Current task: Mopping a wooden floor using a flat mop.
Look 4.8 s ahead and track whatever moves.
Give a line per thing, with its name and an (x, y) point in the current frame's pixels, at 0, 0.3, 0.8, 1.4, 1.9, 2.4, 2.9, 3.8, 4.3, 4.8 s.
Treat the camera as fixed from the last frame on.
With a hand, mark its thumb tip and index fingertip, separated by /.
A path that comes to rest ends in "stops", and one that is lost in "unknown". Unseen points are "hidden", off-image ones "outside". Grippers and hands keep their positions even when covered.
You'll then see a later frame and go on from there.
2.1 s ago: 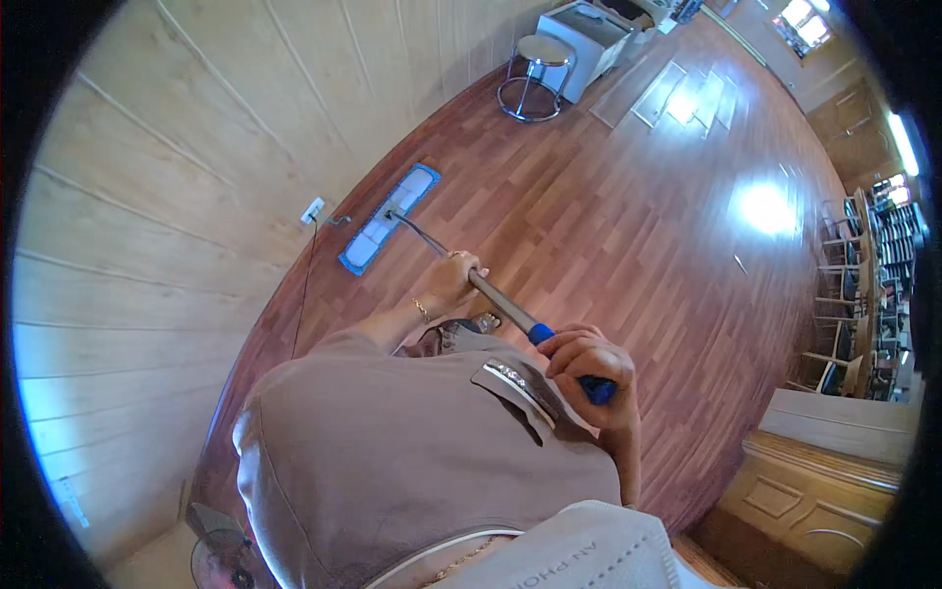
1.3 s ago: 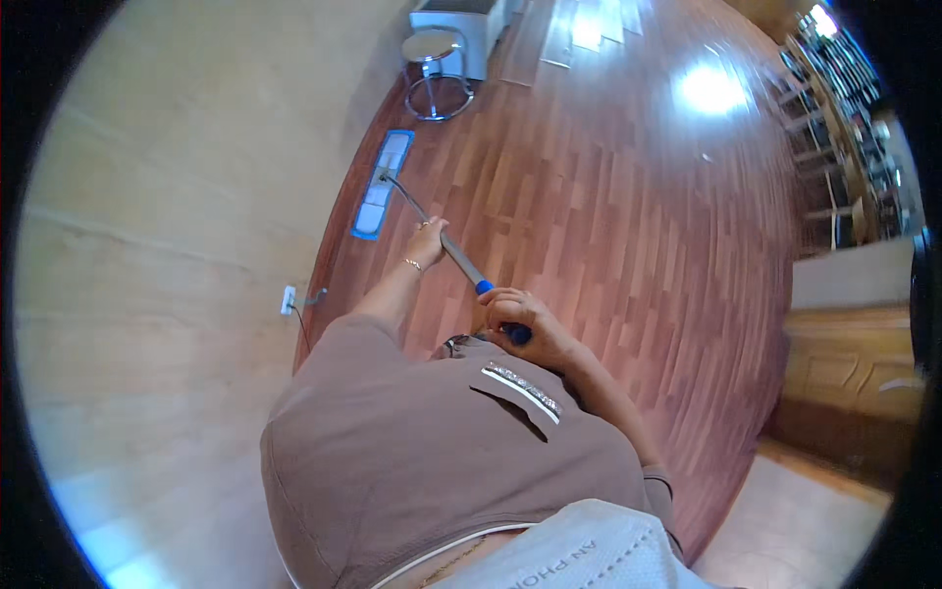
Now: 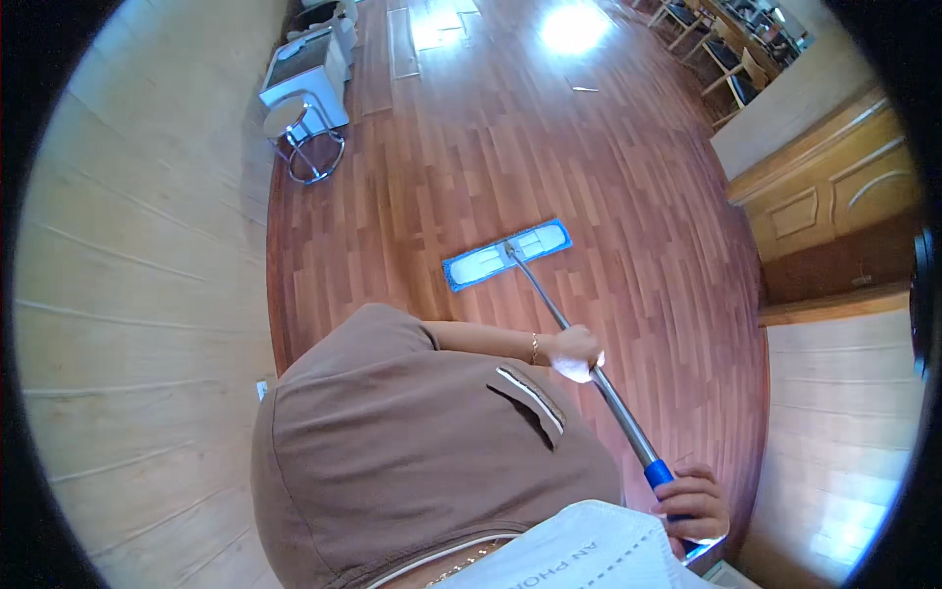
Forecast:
blue flat mop with metal handle: (509, 252) (454, 213) (334, 211) (269, 231) (320, 186) (372, 137) (369, 96) (447, 32) (492, 60) (506, 52)
left hand: (583, 374)/(582, 366) (556, 313)/(549, 311) (445, 265)/(440, 262) (385, 262)/(376, 266) (444, 241)/(434, 243) (474, 185)/(465, 186) (436, 150)/(429, 150) (486, 83)/(483, 89) (539, 113)/(542, 109) outside
right hand: (654, 547)/(668, 527) (634, 452)/(646, 417) (489, 340)/(491, 329) (424, 312)/(418, 302) (473, 317)/(483, 282) (535, 188)/(530, 173) (464, 125)/(465, 124) (463, 34)/(476, 19) outside (467, 96)/(474, 96)

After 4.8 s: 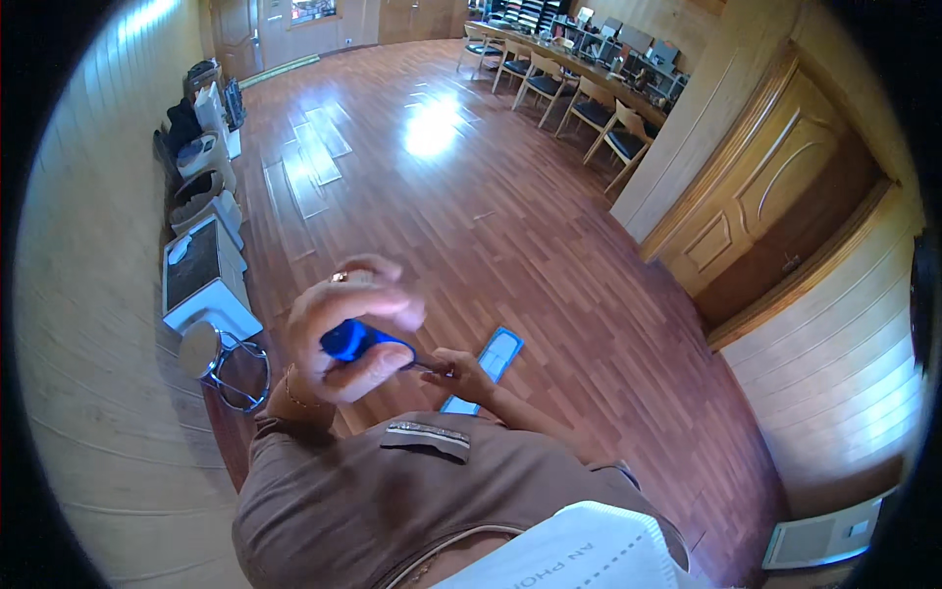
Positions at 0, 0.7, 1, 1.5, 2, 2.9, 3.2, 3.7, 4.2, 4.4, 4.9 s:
blue flat mop with metal handle: (483, 371) (548, 393) (567, 416) (574, 436) (573, 453) (571, 501) (596, 501) (602, 468) (576, 432) (576, 436) (601, 432)
left hand: (403, 354)/(396, 294) (343, 328)/(352, 303) (403, 308)/(412, 289) (443, 252)/(455, 229) (487, 249)/(509, 245) (530, 395)/(540, 391) (517, 436)/(525, 431) (518, 459)/(522, 453) (542, 542)/(559, 521) (613, 514)/(624, 497) (651, 521)/(649, 513)
right hand: (424, 378)/(430, 373) (448, 392)/(453, 391) (471, 395)/(479, 398) (498, 401)/(505, 407) (529, 429)/(531, 438) (556, 497)/(555, 506) (578, 492)/(579, 501) (577, 473)/(584, 468) outside (634, 553)/(644, 537) (732, 588)/(740, 571)

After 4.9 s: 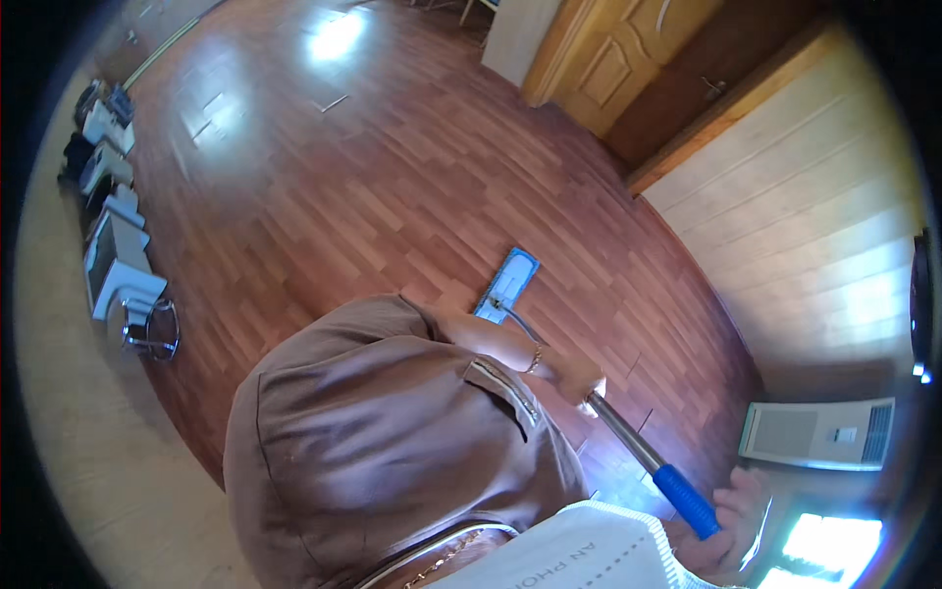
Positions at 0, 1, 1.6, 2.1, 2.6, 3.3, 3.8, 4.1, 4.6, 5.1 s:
blue flat mop with metal handle: (496, 303) (390, 213) (317, 219) (271, 262) (294, 235) (493, 185) (476, 136) (429, 106) (329, 103) (265, 145)
left hand: (585, 413)/(579, 402) (503, 290)/(496, 282) (417, 274)/(411, 268) (384, 294)/(383, 292) (413, 288)/(411, 285) (565, 302)/(563, 297) (548, 230)/(547, 225) (486, 186)/(485, 180) (392, 162)/(390, 158) (337, 187)/(332, 183)
right hand: (717, 539)/(726, 509) (626, 347)/(619, 335) (494, 321)/(496, 315) (483, 317)/(478, 309) (535, 300)/(519, 290) (665, 347)/(668, 338) (649, 240)/(641, 246) (552, 170)/(555, 176) (438, 134)/(440, 132) (395, 139)/(395, 137)

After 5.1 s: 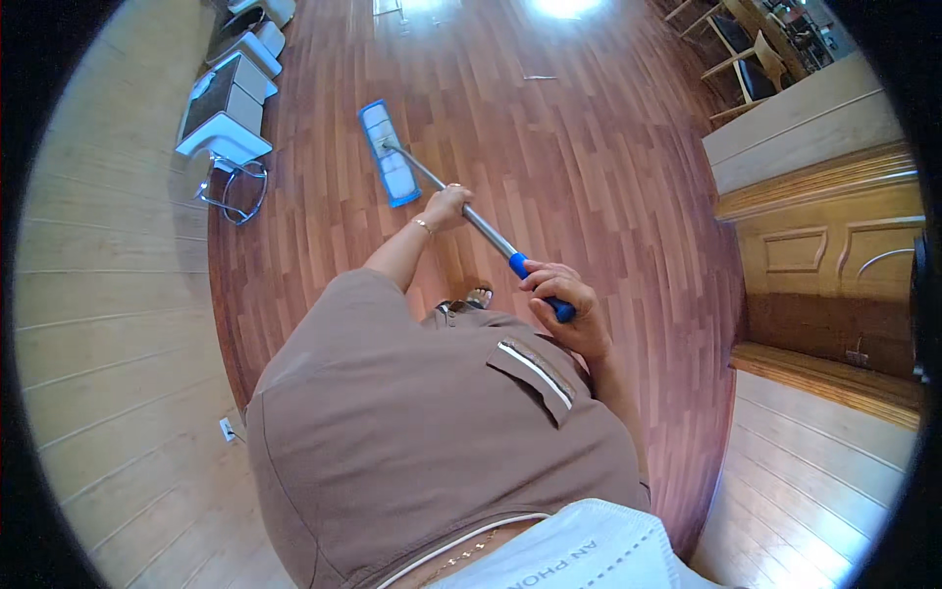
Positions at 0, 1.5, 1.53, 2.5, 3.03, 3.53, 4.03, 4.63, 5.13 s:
blue flat mop with metal handle: (389, 146) (659, 312) (659, 313) (682, 364) (670, 502) (627, 557) (591, 563) (651, 554) (715, 512)
left hand: (467, 216)/(464, 209) (616, 364)/(612, 350) (615, 358)/(613, 345) (575, 468)/(581, 425) (625, 533)/(641, 516) (627, 538)/(634, 537) (650, 535)/(653, 533) (716, 538)/(720, 536) (726, 527)/(732, 523)
right hand: (533, 303)/(535, 302) (576, 513)/(599, 486) (575, 494)/(596, 469) (573, 302)/(579, 305) (610, 426)/(615, 426) (596, 496)/(597, 499) (569, 509)/(566, 512) (622, 506)/(621, 510) (677, 478)/(678, 483)

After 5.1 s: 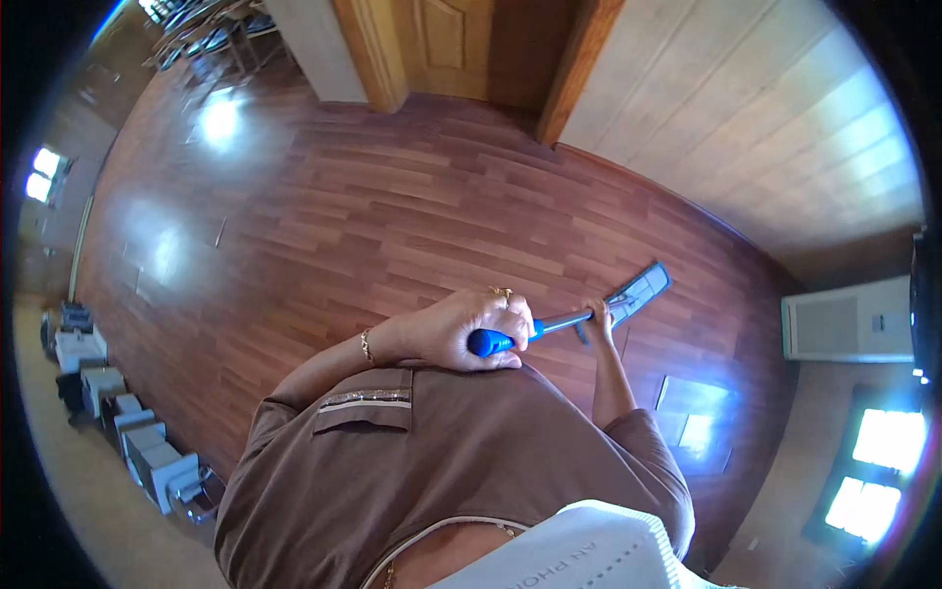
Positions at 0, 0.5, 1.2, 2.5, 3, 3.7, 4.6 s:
blue flat mop with metal handle: (620, 303) (545, 212) (320, 265) (474, 135) (483, 117) (399, 241) (224, 319)
left hand: (516, 366)/(521, 351) (435, 342)/(431, 325) (237, 529)/(212, 502) (470, 244)/(463, 232) (478, 273)/(485, 228) (539, 345)/(531, 330) (358, 291)/(351, 296)
right hand: (579, 311)/(587, 312) (505, 243)/(512, 247) (325, 333)/(334, 319) (441, 213)/(449, 194) (466, 229)/(467, 202) (608, 530)/(635, 496) (333, 375)/(336, 340)

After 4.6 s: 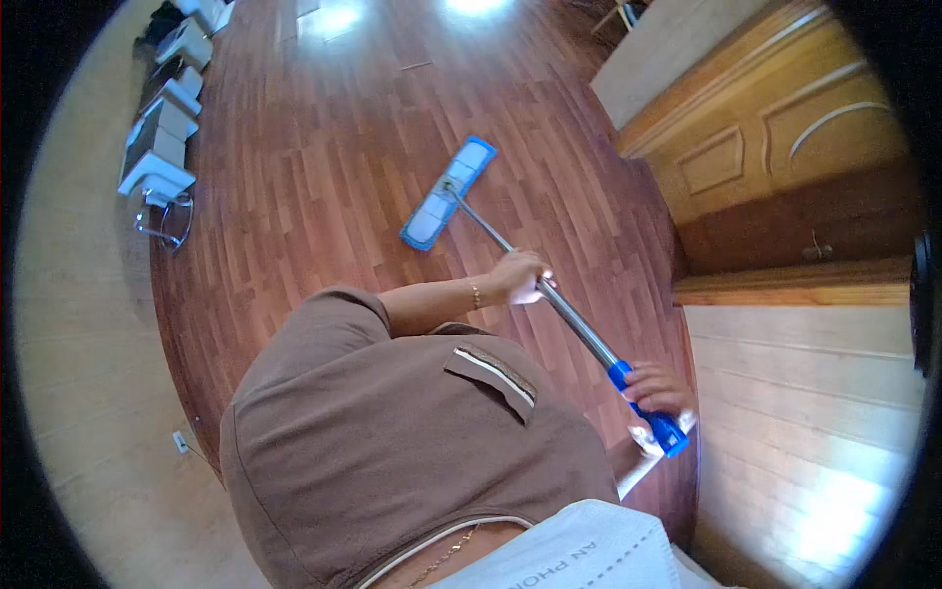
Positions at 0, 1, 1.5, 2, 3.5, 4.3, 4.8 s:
blue flat mop with metal handle: (450, 188) (369, 151) (567, 143) (605, 160) (399, 19) (367, 61) (527, 80)
left hand: (549, 293)/(539, 289) (474, 219)/(462, 219) (608, 277)/(607, 267) (633, 304)/(631, 295) (448, 88)/(450, 83) (453, 125)/(442, 127) (564, 190)/(552, 183)
right hand: (624, 427)/(643, 405) (621, 329)/(570, 278) (713, 418)/(707, 394) (695, 429)/(701, 411) (504, 55)/(498, 48) (553, 96)/(549, 95) (641, 221)/(638, 213)

